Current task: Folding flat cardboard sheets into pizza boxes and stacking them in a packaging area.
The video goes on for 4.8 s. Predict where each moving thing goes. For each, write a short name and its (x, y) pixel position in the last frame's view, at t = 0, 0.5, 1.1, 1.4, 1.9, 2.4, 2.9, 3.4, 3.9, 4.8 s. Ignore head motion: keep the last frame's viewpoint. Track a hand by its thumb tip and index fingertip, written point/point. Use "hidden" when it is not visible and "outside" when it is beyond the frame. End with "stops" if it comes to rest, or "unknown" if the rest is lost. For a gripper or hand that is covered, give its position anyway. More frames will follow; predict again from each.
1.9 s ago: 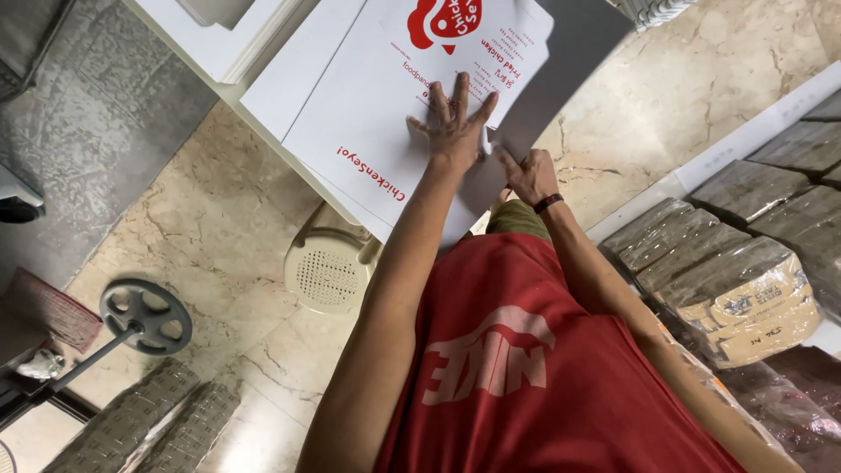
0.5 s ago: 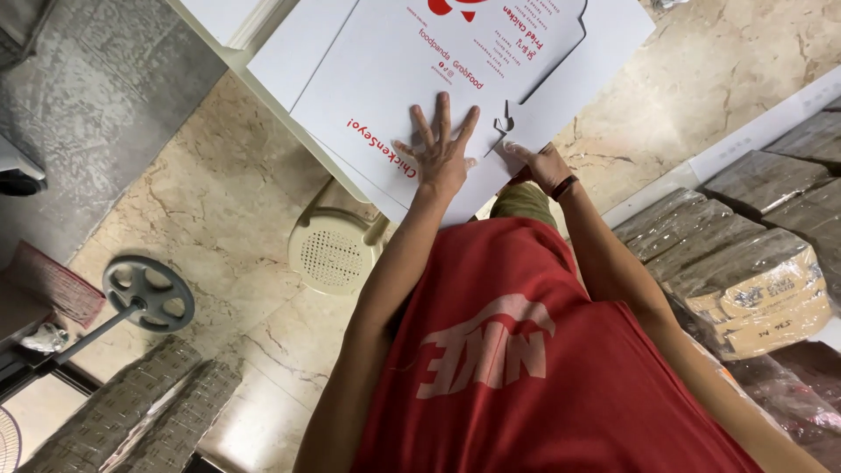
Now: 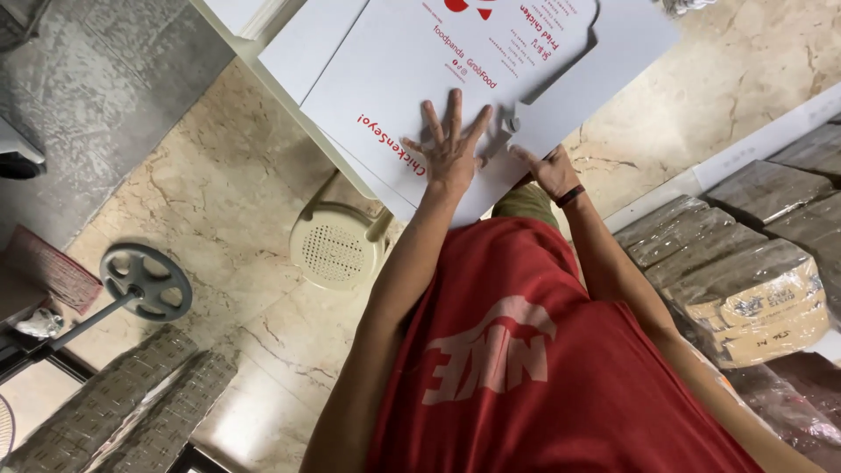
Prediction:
printed die-cut cardboard box blank: (447, 76) (453, 79) (451, 73) (460, 59) (460, 100) (492, 137) (496, 120) (479, 95) (397, 195) (462, 87)
left hand: (475, 158)/(489, 107) (462, 163)/(488, 107) (429, 134)/(419, 85) (396, 74)/(361, 29) (380, 149)/(360, 142) (540, 213)/(544, 213) (436, 224)/(436, 211) (439, 232)/(437, 218) (404, 320)/(388, 298) (441, 208)/(442, 204)
right hand: (514, 147)/(518, 137) (503, 154)/(500, 149) (494, 165)/(484, 165) (492, 167)/(485, 174) (528, 173)/(535, 163) (684, 56)/(679, 49) (635, 72)/(640, 53) (639, 23)/(624, 12) (522, 122)/(509, 114) outside

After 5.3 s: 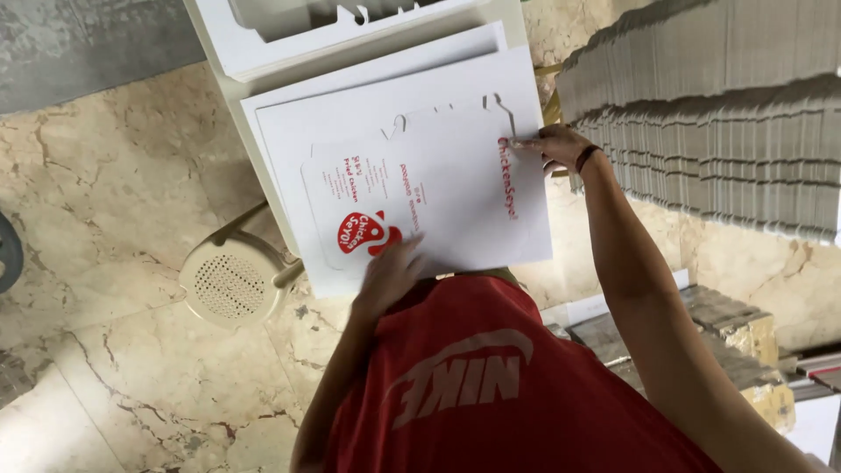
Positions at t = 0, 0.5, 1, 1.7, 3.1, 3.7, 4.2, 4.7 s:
left hand: (428, 258)/(426, 240) (506, 181)/(502, 145) (512, 198)/(505, 152) (514, 196)/(504, 149) (513, 214)/(508, 147) (508, 222)/(507, 166) (487, 208)/(504, 158) (483, 208)/(506, 162)
right hand: (517, 139)/(524, 142) (500, 144)/(526, 147) (524, 171)/(528, 180) (517, 168)/(535, 170) (529, 213)/(539, 232) (515, 205)/(521, 228) (508, 212)/(518, 226) (511, 216)/(510, 226)

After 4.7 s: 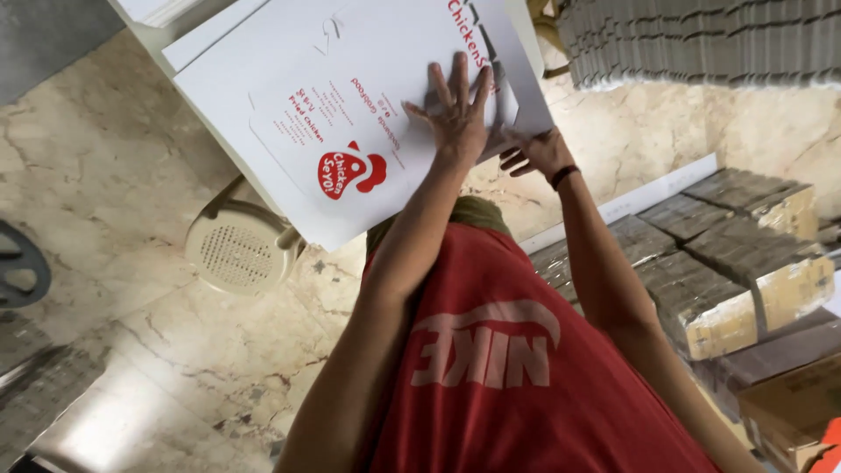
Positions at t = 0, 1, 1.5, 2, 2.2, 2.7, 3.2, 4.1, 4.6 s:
printed die-cut cardboard box blank: (368, 99) (380, 93) (391, 100) (389, 110) (386, 106) (388, 108) (393, 108) stops
left hand: (469, 126)/(488, 64) (415, 135)/(439, 96) (422, 174)/(425, 106) (439, 179)/(424, 114) (423, 178)/(424, 114) (415, 174)/(426, 111) (411, 170)/(427, 116) (336, 206)/(287, 215) (312, 188)/(278, 192)
right hand: (499, 129)/(501, 141) (475, 158)/(486, 178) (460, 163)/(455, 180) (442, 178)/(466, 206) (438, 180)/(450, 206) (436, 178)/(434, 200) (424, 184)/(426, 215) (503, 86)/(531, 76) (496, 55)/(520, 37)

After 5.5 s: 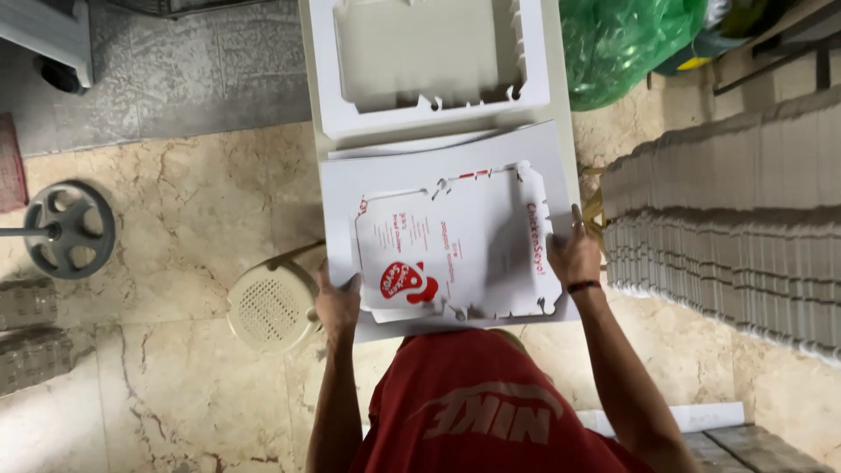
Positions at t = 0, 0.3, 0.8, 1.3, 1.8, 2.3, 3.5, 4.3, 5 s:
printed die-cut cardboard box blank: (453, 247) (453, 247) (453, 247) (453, 247) (453, 247) (454, 244) (570, 214) outside outside
white cardboard offcut frame: (449, 230) (429, 117) (428, 40) (422, 23) (427, 29) (425, 41) stops
left hand: (360, 272)/(329, 258) (329, 167)/(292, 157) (341, 77)/(314, 62) (367, 123)/(364, 87) (362, 124)/(362, 112) (345, 160)/(315, 134) (474, 187)/(472, 152) outside outside
right hand: (549, 235)/(573, 215) (558, 127)/(591, 90) (517, 34)/(543, 27) (491, 97)/(501, 78) (504, 106)/(506, 106) (531, 179)/(541, 152) (725, 297)/(718, 288) outside outside

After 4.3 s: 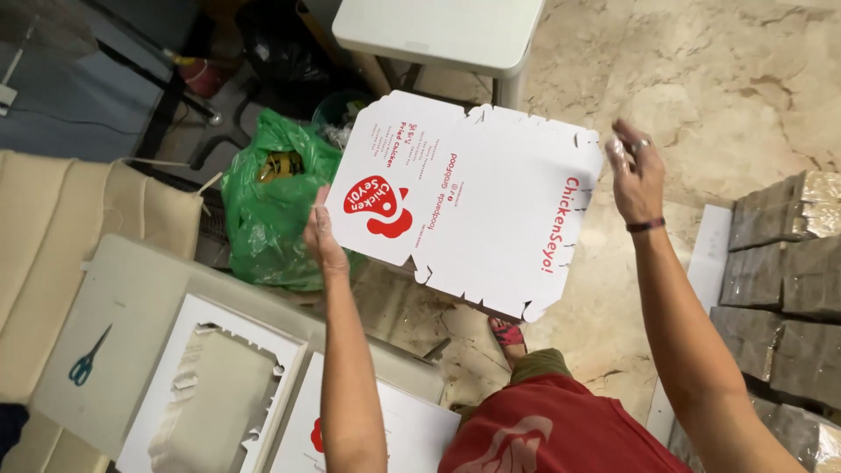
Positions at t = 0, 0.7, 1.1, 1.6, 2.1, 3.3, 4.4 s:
printed die-cut cardboard box blank: (463, 204) (482, 190) hidden hidden hidden hidden hidden
printed white cardboard sheet: (361, 427) (361, 427) outside outside outside stops
left hand: (324, 209)/(327, 191) (326, 225)/(301, 211) outside outside outside outside outside
right hand: (608, 143)/(614, 129) (621, 140)/(604, 127) (544, 330)/(529, 333) (431, 403)/(438, 387) (430, 408)/(434, 393) stops

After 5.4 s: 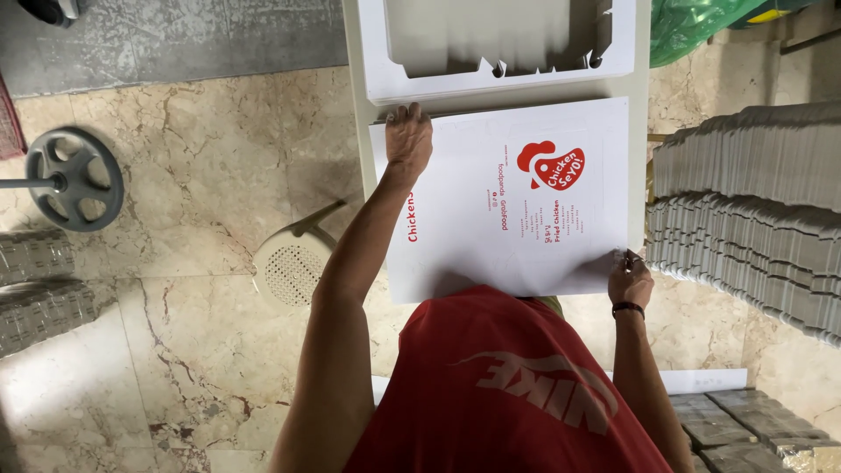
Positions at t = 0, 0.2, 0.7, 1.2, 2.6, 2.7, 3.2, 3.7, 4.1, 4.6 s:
printed white cardboard sheet: (505, 200) (505, 201) (503, 200) (498, 202) (493, 210) (492, 223) (509, 225) (512, 240) (506, 240) (514, 236)
left hand: (417, 129)/(420, 131) (418, 129)/(419, 129) (417, 129)/(418, 129) (440, 133)/(436, 118) (390, 270)/(374, 254) (396, 281)/(382, 267) (594, 260)/(590, 206) (578, 255)/(598, 195) (562, 237)/(589, 195) (515, 278)/(527, 236)
right hand: (622, 256)/(625, 249) (621, 255)/(625, 250) (622, 257)/(624, 251) (622, 257)/(625, 252) (578, 278)/(572, 278) (586, 282)/(579, 280) (602, 298)/(606, 299) (638, 206)/(631, 205) (608, 169)/(629, 195) (633, 277)/(615, 284)

